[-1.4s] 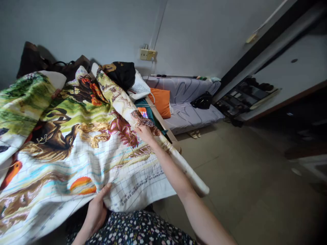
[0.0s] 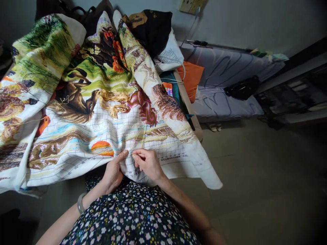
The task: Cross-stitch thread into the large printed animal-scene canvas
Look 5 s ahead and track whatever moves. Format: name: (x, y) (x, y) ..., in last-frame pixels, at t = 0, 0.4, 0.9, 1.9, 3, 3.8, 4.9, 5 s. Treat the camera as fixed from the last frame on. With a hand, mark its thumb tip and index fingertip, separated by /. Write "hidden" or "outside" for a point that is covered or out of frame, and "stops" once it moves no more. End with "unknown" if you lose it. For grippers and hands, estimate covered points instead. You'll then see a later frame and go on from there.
needle with pale yellow thread: (132, 153) (132, 152) (131, 152) (130, 156) (130, 150) (308, 124) (131, 152) (130, 152)
right hand: (133, 155)/(131, 157) (133, 154)/(130, 157) (134, 153)/(131, 159) (131, 155)/(130, 157) (131, 150)/(132, 149) (300, 118)/(285, 136) (136, 154)/(129, 155) (135, 154)/(130, 155)

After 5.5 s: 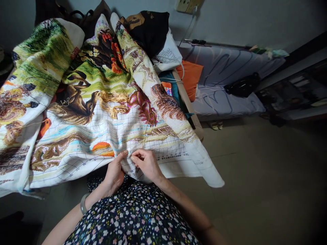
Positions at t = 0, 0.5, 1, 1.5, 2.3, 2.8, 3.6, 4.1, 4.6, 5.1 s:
needle with pale yellow thread: (131, 157) (130, 156) (130, 156) (130, 155) (320, 130) (133, 151) (131, 152) (131, 156) stops
left hand: (128, 151)/(126, 149) (128, 151)/(126, 150) (128, 151)/(126, 151) (128, 151)/(126, 149) (128, 151)/(122, 144) (128, 151)/(125, 146) (128, 152)/(124, 147) (128, 152)/(126, 150) stops
right hand: (132, 157)/(131, 159) (132, 155)/(130, 159) (132, 155)/(130, 158) (131, 155)/(133, 153) (285, 118)/(300, 133) (136, 154)/(131, 155) (135, 153)/(131, 157) (133, 155)/(131, 159) stops

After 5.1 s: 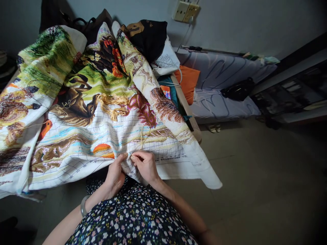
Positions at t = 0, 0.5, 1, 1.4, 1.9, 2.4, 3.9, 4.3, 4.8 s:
needle with pale yellow thread: (131, 157) (130, 151) (164, 132) (180, 142) (132, 152) (132, 153) (130, 156) (129, 149) (281, 129)
left hand: (128, 154)/(127, 153) (129, 153)/(126, 150) (127, 152)/(121, 145) (127, 152)/(124, 147) (128, 153)/(125, 147) (128, 153)/(124, 148) (128, 153)/(125, 150) (129, 153)/(125, 147) (127, 152)/(122, 146)
right hand: (132, 156)/(130, 160) (131, 151)/(132, 149) (178, 126)/(178, 129) (193, 129)/(194, 134) (137, 154)/(130, 154) (134, 155)/(130, 157) (131, 155)/(132, 156) (130, 148)/(130, 153) (288, 126)/(275, 134)

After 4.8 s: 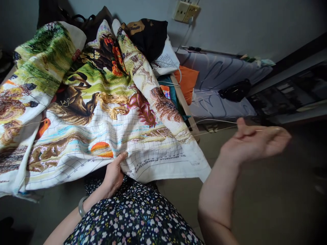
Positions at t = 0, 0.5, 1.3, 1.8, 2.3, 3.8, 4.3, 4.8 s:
needle with pale yellow thread: (279, 129) (133, 152) (131, 156) (131, 155) (131, 151) (134, 151) (131, 156) (131, 155)
left hand: (127, 152)/(121, 145) (127, 152)/(125, 147) (127, 152)/(126, 150) (128, 153)/(126, 152) (129, 153)/(126, 149) (127, 153)/(126, 148) (127, 153)/(126, 152) (127, 153)/(126, 151)
right hand: (285, 127)/(273, 134) (135, 154)/(131, 156) (132, 156)/(132, 159) (133, 155)/(131, 158) (132, 151)/(134, 150) (136, 153)/(131, 154) (133, 156)/(132, 159) (131, 155)/(131, 158)

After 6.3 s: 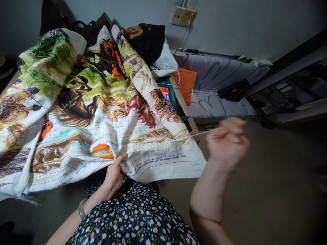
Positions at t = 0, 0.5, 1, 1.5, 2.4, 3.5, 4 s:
needle with pale yellow thread: (239, 123) (136, 151) (133, 152) (133, 154) (132, 155) (269, 132) (165, 126)
left hand: (127, 154)/(122, 148) (127, 154)/(125, 148) (128, 154)/(126, 148) (128, 152)/(126, 150) (128, 153)/(127, 152) (126, 154)/(123, 149) (64, 174)/(53, 173)
right hand: (229, 122)/(236, 126) (139, 153)/(136, 154) (137, 154)/(132, 155) (134, 156)/(133, 158) (132, 154)/(133, 157) (273, 124)/(256, 143) (166, 126)/(167, 128)

